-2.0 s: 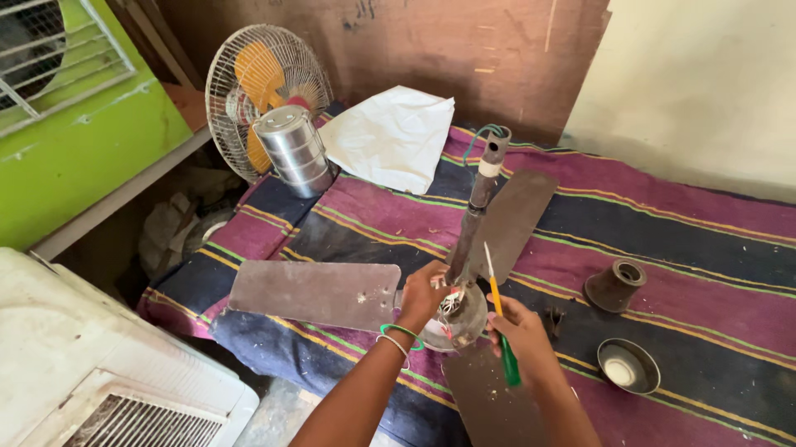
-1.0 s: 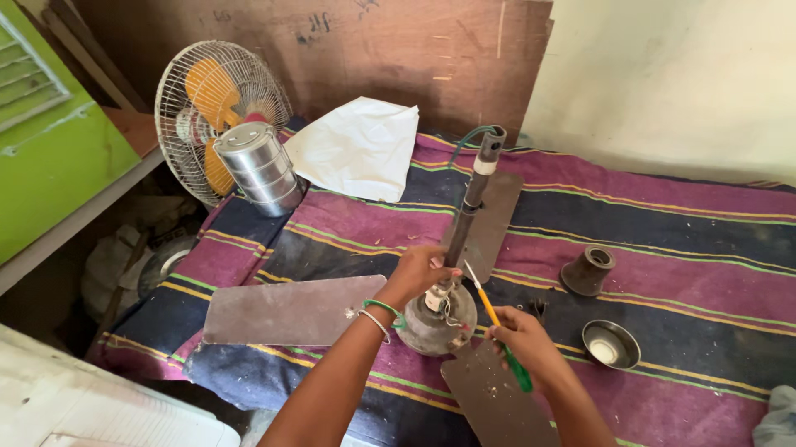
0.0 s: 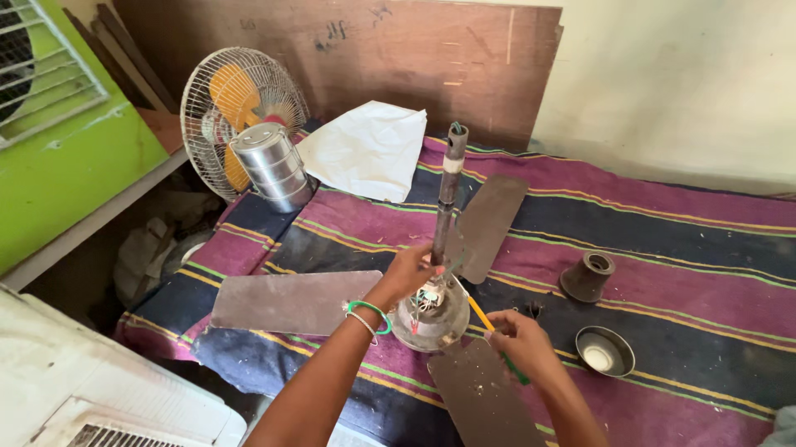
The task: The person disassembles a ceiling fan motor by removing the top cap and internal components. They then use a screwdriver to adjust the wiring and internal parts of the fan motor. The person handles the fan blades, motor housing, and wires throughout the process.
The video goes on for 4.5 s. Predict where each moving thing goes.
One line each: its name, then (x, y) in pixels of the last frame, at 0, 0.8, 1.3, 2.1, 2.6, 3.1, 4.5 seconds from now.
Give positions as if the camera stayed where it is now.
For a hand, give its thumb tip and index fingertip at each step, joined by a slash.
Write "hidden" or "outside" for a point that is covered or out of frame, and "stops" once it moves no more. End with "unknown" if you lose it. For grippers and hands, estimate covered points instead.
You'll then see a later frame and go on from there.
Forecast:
yellow and green screwdriver: (489, 327) (485, 332) (481, 343) (481, 342) (481, 343) (483, 347) (481, 350)
left hand: (440, 270)/(442, 252) (438, 271)/(440, 266) (438, 271)/(441, 266) (439, 270)/(444, 265) (439, 270)/(446, 265) (442, 272)/(443, 266) (429, 308)/(422, 302)
right hand: (488, 337)/(486, 321) (487, 345)/(486, 330) (485, 354)/(480, 340) (483, 355)/(479, 336) (483, 356)/(478, 339) (482, 365)/(479, 342) (482, 364)/(481, 349)

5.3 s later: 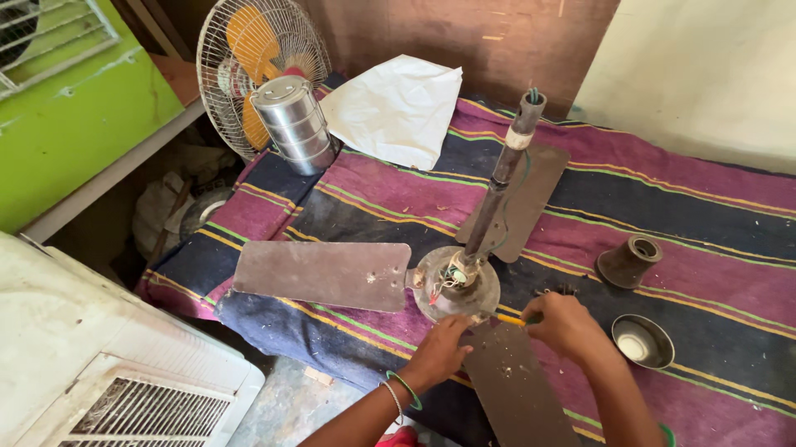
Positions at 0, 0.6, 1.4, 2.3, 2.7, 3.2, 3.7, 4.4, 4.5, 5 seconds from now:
yellow and green screwdriver: (517, 320) (523, 315) (520, 308) (506, 306) (508, 278) (502, 281) (500, 284) (499, 292) hidden hidden
left hand: (470, 352)/(470, 318) (481, 381)/(480, 339) (486, 358)/(480, 337) (505, 329)/(504, 299) (508, 298)/(500, 299) (502, 294)/(496, 292) (503, 295)/(496, 294) (504, 300)/(498, 295) stops
right hand: (532, 333)/(528, 320) (539, 321)/(531, 311) (535, 307)/(526, 299) (514, 286)/(521, 286) (510, 279)/(513, 276) (506, 271)/(514, 263) (503, 283)/(510, 267) (504, 301)/(505, 287) (505, 298)/(507, 288) (502, 298)/(511, 281)

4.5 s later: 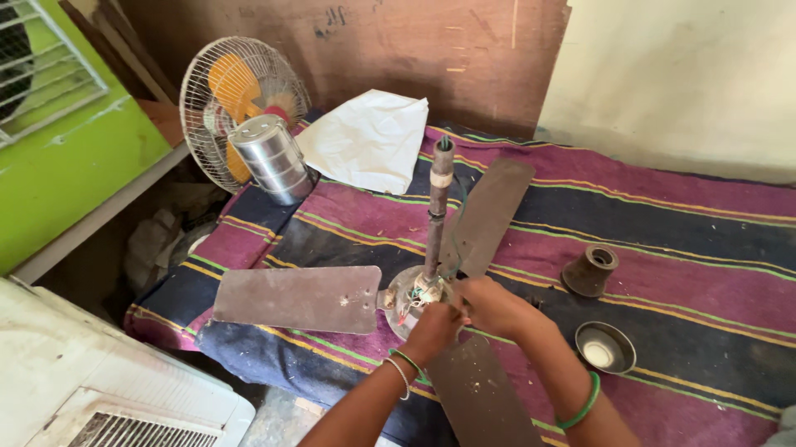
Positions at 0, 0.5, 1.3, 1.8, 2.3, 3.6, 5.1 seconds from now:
left hand: (469, 319)/(461, 317) (467, 323)/(465, 320) (466, 323)/(471, 314) (460, 327)/(463, 323) (476, 334)/(480, 310) (467, 334)/(476, 323) (471, 336)/(465, 332)
right hand: (463, 318)/(465, 308) (464, 318)/(473, 301) (471, 319)/(469, 314) (464, 321)/(468, 316) (462, 304)/(484, 314) (468, 325)/(465, 320) (473, 316)/(481, 309)

